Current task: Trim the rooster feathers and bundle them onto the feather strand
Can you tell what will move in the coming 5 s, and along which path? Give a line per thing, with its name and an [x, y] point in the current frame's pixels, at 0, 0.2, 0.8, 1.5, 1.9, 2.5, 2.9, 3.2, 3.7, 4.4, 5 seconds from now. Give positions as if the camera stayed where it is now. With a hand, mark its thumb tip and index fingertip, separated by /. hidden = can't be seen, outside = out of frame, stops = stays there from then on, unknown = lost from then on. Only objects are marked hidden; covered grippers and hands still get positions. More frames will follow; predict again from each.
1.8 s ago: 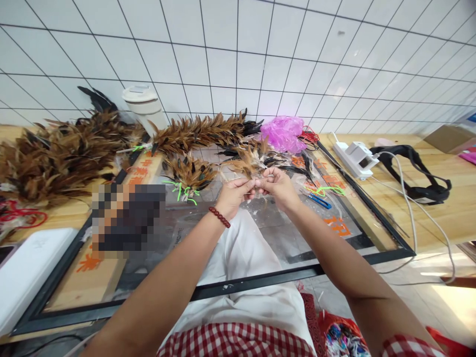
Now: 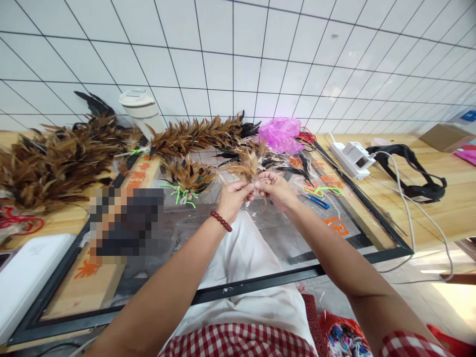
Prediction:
small bunch of brown rooster feathers: [250, 167] [251, 167] [231, 162] [256, 173] [229, 166] [237, 166] [243, 168] [249, 168] [245, 167] [228, 166] [246, 169]
left hand: [258, 185]/[254, 187] [259, 185]/[254, 190] [242, 173]/[241, 176] [249, 191]/[250, 198] [237, 175]/[238, 181] [246, 179]/[246, 182] [251, 181]/[250, 184] [256, 184]/[255, 188] [251, 182]/[251, 187] [237, 173]/[238, 179] [250, 182]/[251, 186]
right hand: [255, 185]/[259, 178] [254, 186]/[257, 181] [257, 187]/[251, 185] [259, 187]/[258, 188] [263, 183]/[261, 180] [256, 182]/[258, 182] [257, 178]/[264, 174] [253, 181]/[259, 179] [258, 181]/[257, 170] [257, 190]/[249, 188] [256, 178]/[258, 183]

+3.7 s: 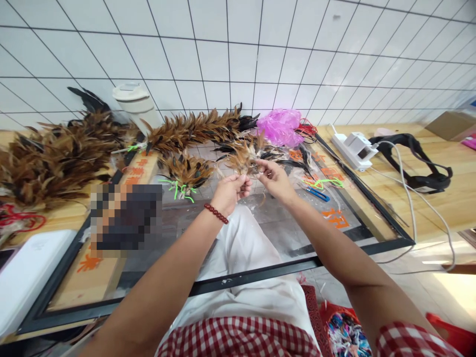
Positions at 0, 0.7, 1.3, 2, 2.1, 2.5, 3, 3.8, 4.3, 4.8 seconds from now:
small bunch of brown rooster feathers: [241, 161] [224, 159] [242, 162] [255, 162] [257, 162] [225, 155] [225, 155] [241, 158] [257, 170] [183, 146]
left hand: [248, 176]/[248, 181] [234, 167]/[235, 173] [247, 176]/[248, 180] [259, 183]/[260, 187] [258, 183]/[261, 186] [234, 167]/[236, 169] [231, 169]/[232, 171] [246, 174]/[246, 179] [257, 188]/[254, 193] [201, 154]/[204, 159]
right hand: [256, 174]/[254, 164] [255, 184]/[247, 182] [252, 172]/[255, 176] [254, 174]/[251, 179] [254, 174]/[252, 179] [252, 184]/[249, 178] [253, 178]/[250, 179] [256, 182]/[258, 184] [263, 176]/[256, 179] [215, 173]/[220, 175]

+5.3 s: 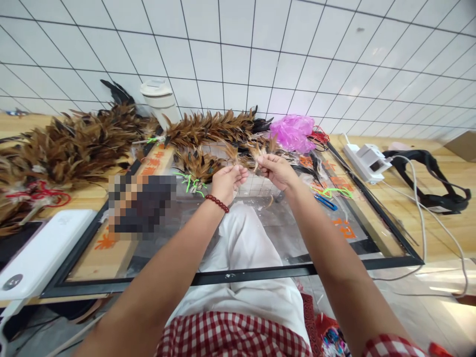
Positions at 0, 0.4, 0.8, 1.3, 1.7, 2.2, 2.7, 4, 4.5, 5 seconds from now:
small bunch of brown rooster feathers: [233, 156] [245, 158] [201, 147] [227, 156] [241, 158] [201, 148] [235, 156] [234, 157] [240, 159] [255, 157]
left hand: [242, 165]/[242, 168] [250, 171]/[251, 174] [218, 152]/[220, 157] [237, 166]/[238, 168] [248, 171]/[248, 174] [217, 152]/[218, 156] [239, 167]/[242, 170] [243, 166]/[243, 169] [248, 172]/[249, 174] [257, 178]/[257, 180]
right hand: [257, 160]/[261, 165] [246, 165]/[249, 167] [242, 178]/[241, 177] [249, 163]/[253, 168] [245, 165]/[247, 169] [254, 173]/[247, 174] [257, 178]/[255, 180] [246, 172]/[246, 171] [248, 171]/[247, 173] [254, 171]/[252, 175]

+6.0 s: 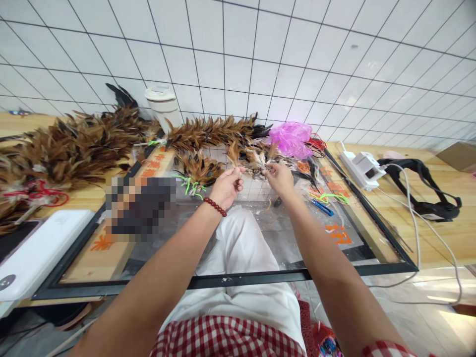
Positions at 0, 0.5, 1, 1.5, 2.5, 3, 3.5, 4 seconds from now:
small bunch of brown rooster feathers: [234, 155] [232, 156] [236, 158] [229, 159] [228, 158] [232, 159] [237, 162] [240, 163]
right hand: [264, 171]/[265, 168] [261, 170]/[262, 174] [240, 173]/[242, 175] [244, 176]/[235, 174] [274, 172]/[270, 170] [266, 167]/[266, 170] [250, 173]/[255, 176] [246, 175]/[253, 179]

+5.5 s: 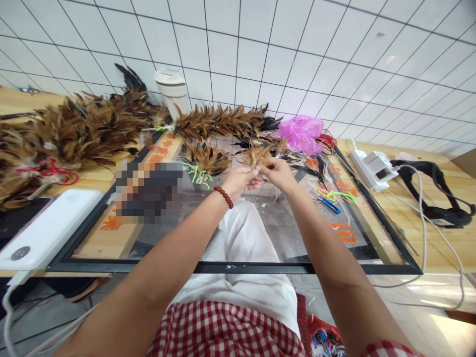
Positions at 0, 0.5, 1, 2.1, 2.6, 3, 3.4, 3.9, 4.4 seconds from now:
small bunch of brown rooster feathers: [255, 158] [250, 152] [247, 152] [248, 155] [247, 155] [240, 150] [241, 150] [236, 151] [244, 151]
left hand: [262, 171]/[260, 175] [253, 164]/[251, 170] [251, 164]/[252, 166] [252, 167]/[254, 167] [251, 166]/[252, 167] [248, 161]/[249, 164] [247, 161]/[249, 165] [244, 160]/[246, 164] [251, 162]/[250, 168]
right hand: [255, 168]/[259, 170] [254, 166]/[259, 171] [254, 165]/[253, 170] [253, 167]/[256, 157] [250, 174]/[251, 152] [282, 160]/[279, 161] [267, 161]/[264, 159] [266, 161]/[265, 161] [249, 166]/[252, 173]

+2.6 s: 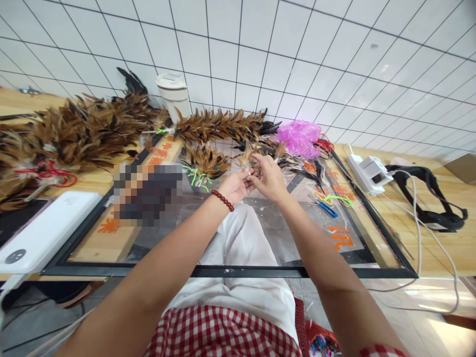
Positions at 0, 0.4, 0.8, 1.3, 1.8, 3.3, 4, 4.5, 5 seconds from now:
small bunch of brown rooster feathers: [246, 159] [240, 154] [241, 154] [236, 155] [243, 155] [250, 155] [270, 162] [250, 164] [254, 165]
left hand: [250, 169]/[252, 170] [248, 164]/[248, 168] [246, 164]/[248, 168] [244, 163]/[246, 167] [251, 166]/[249, 171] [253, 165]/[250, 173] [266, 178]/[264, 183] [249, 171]/[247, 176] [256, 173]/[255, 168]
right hand: [249, 177]/[250, 155] [280, 164]/[278, 164] [266, 164]/[263, 163] [265, 164]/[264, 164] [248, 170]/[251, 177] [254, 169]/[254, 170] [259, 172]/[267, 176] [256, 175]/[245, 165] [258, 169]/[254, 174]

